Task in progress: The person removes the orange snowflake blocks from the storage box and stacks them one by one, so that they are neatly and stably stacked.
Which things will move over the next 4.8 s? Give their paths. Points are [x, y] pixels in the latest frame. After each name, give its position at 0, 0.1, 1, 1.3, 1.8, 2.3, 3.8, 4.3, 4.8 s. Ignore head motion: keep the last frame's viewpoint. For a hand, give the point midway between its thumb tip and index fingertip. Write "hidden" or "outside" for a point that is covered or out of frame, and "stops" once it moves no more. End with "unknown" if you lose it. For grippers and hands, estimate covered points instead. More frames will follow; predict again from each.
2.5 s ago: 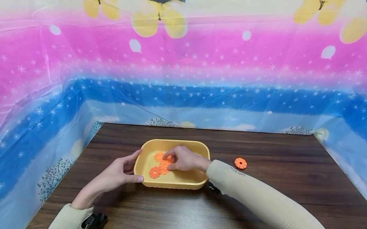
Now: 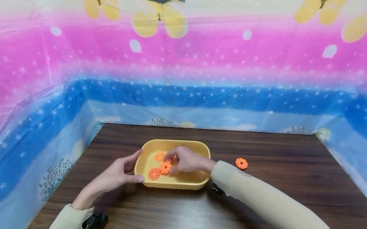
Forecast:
orange snowflake block: [166, 167] [166, 167] [171, 164] [178, 162] [195, 158] [214, 159] [242, 162] stops
right hand: [164, 166] [164, 165] [170, 163] [176, 159] [191, 156] [210, 157] [237, 160] stops

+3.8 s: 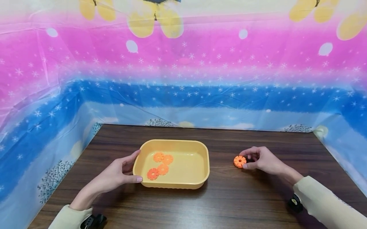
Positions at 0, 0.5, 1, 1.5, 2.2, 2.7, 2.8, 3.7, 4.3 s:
right hand: [235, 159] [235, 159] [235, 159] [235, 159] [225, 157] [197, 154] [191, 155] [166, 164] [163, 166]

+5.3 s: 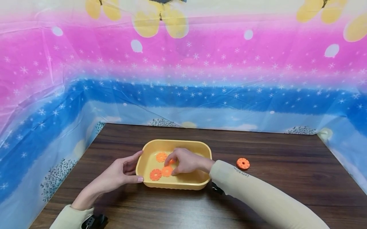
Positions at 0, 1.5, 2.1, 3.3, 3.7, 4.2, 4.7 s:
orange snowflake block: [167, 171] [172, 170] [174, 168] [197, 159] [211, 158] [232, 158] [245, 161]
right hand: [166, 168] [170, 168] [173, 166] [193, 158] [207, 156] [226, 156] [239, 158]

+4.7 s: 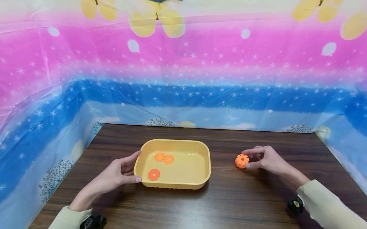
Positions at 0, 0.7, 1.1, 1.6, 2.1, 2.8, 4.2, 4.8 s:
right hand: [237, 157] [236, 159] [237, 159] [236, 160] [237, 159] [222, 148] [151, 165] [152, 171]

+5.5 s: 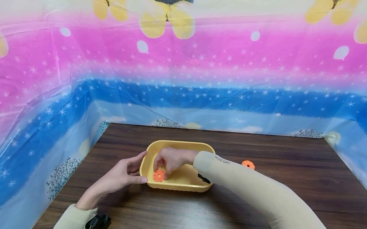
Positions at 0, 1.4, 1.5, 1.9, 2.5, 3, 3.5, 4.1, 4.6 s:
dark orange snowflake block: [159, 176] [160, 169] [160, 167] [165, 160] [180, 161] [200, 158] [218, 157] [238, 160] [249, 163]
right hand: [158, 173] [159, 166] [159, 163] [163, 158] [179, 159] [197, 157] [214, 155] [234, 158] [245, 160]

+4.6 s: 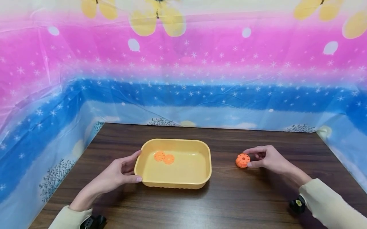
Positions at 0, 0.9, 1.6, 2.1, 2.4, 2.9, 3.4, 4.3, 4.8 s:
right hand: [239, 157] [239, 159] [237, 158] [237, 159] [237, 159] [236, 159] [236, 159] [199, 144] [166, 149]

